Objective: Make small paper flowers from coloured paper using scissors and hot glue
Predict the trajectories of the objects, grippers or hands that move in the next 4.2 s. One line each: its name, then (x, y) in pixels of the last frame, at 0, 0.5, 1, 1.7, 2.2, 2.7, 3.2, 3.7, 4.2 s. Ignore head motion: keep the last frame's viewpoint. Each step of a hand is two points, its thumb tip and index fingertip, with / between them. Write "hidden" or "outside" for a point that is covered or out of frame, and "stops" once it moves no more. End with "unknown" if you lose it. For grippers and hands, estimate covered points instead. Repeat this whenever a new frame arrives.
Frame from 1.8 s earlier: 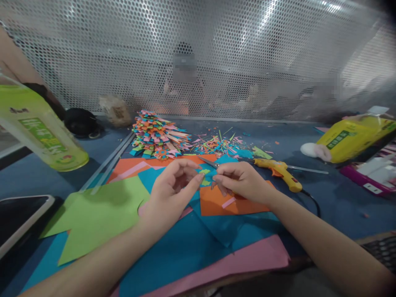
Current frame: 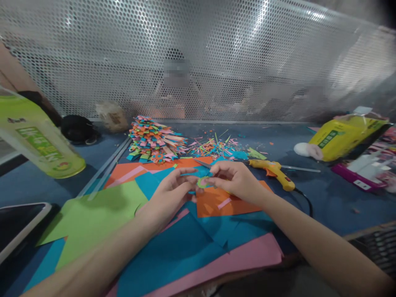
left hand: (198, 179)/(196, 171) (195, 183)/(202, 170) (198, 182)/(202, 173) (201, 183)/(202, 177) (203, 188)/(201, 177) (199, 186)/(201, 177) (199, 187)/(200, 177) (200, 186)/(200, 179) (202, 186)/(201, 181)
right hand: (206, 182)/(212, 182) (206, 184)/(213, 185) (208, 182)/(213, 185) (212, 190)/(210, 188) (213, 190)/(211, 189) (214, 192)/(209, 189) (214, 188)/(203, 181) (211, 185)/(198, 179) (210, 187)/(195, 180)

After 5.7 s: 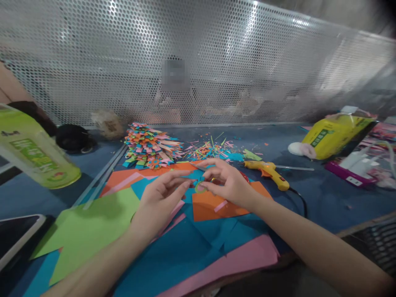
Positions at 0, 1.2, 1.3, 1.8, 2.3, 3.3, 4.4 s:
round green paper flower cutout: (199, 187) (191, 185) (191, 183) (192, 180) (194, 182) (196, 181) (200, 182)
left hand: (192, 183)/(192, 176) (191, 181)/(193, 182) (191, 182)/(191, 180) (189, 180)/(184, 178) (189, 184)/(186, 180) (192, 185)/(190, 181) (189, 191)/(196, 178)
right hand: (202, 184)/(199, 168) (205, 185)/(195, 185) (205, 188)/(193, 189) (198, 186)/(198, 189) (197, 189)/(202, 196) (198, 188)/(204, 194) (198, 190)/(203, 192)

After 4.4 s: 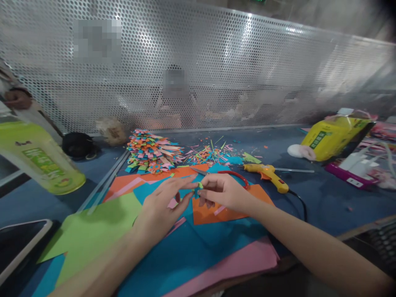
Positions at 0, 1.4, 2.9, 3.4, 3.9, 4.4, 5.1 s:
round green paper flower cutout: (199, 186) (195, 184) (198, 180) (195, 182) (188, 175) (181, 172) (171, 167)
left hand: (189, 195)/(196, 182) (190, 189)/(185, 171) (189, 197)/(195, 175) (193, 190)/(187, 173) (186, 184)/(181, 173) (181, 179)/(176, 175) (172, 173)/(165, 167)
right hand: (198, 194)/(202, 196) (199, 191)/(201, 193) (198, 186)/(201, 189) (197, 189)/(203, 193) (213, 179)/(216, 177) (225, 190)/(225, 180) (211, 182)/(218, 169)

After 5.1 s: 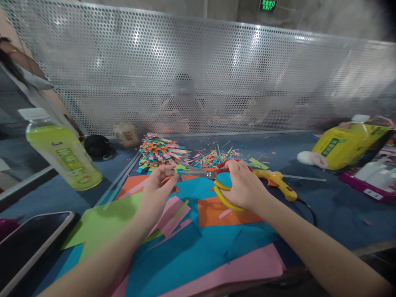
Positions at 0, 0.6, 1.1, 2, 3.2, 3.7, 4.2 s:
red and yellow handled scissors: (212, 175) (212, 176) (211, 177) (212, 176) (232, 174) stops
round green paper flower cutout: (180, 168) (181, 170) (181, 170) (181, 171) (204, 190) (206, 186) (205, 190)
left hand: (180, 174)/(174, 169) (181, 176)/(177, 166) (181, 177)/(177, 166) (182, 177)/(178, 167) (202, 191)/(200, 189) (187, 182)/(185, 175) (192, 188)/(190, 169)
right hand: (218, 185)/(224, 172) (218, 185)/(223, 173) (217, 187)/(224, 175) (215, 186)/(225, 176) (211, 193)/(206, 187) (206, 186)/(212, 198) (205, 190)/(209, 202)

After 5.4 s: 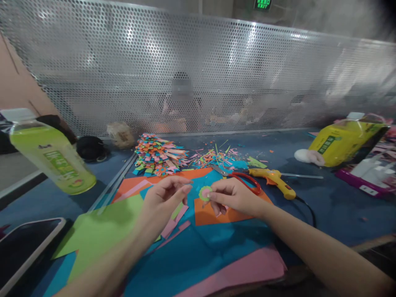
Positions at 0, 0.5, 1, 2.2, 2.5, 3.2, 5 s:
round green paper flower cutout: (205, 194) (204, 197) (204, 195) (204, 192) (212, 177) (212, 177) (210, 189)
left hand: (190, 186)/(190, 184) (199, 194)/(199, 186) (197, 192)/(196, 187) (183, 187)/(185, 176) (197, 202)/(188, 178) (206, 205)/(195, 169) (171, 198)/(177, 192)
right hand: (206, 195)/(213, 209) (204, 198)/(211, 209) (205, 197)/(211, 209) (205, 192)/(211, 204) (212, 178)/(220, 191) (212, 178)/(221, 192) (211, 191)/(221, 201)

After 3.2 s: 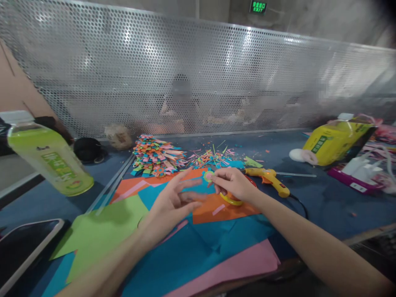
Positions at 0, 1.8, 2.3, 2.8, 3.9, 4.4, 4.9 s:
round green paper flower cutout: (209, 177) (207, 188) (210, 200) stops
small green paper piece: hidden (182, 199) (182, 199) (177, 205) (177, 211) (198, 207) (198, 207)
left hand: (202, 203)/(192, 169) (169, 197)/(174, 192) (177, 197)/(177, 191) (178, 196)/(182, 192) (192, 205)/(198, 185) (202, 203)/(197, 187) (202, 207)/(197, 189)
right hand: (208, 178)/(218, 191) (208, 190)/(218, 200) (212, 189)/(222, 195) (210, 191)/(214, 197) (209, 206)/(210, 209) stops

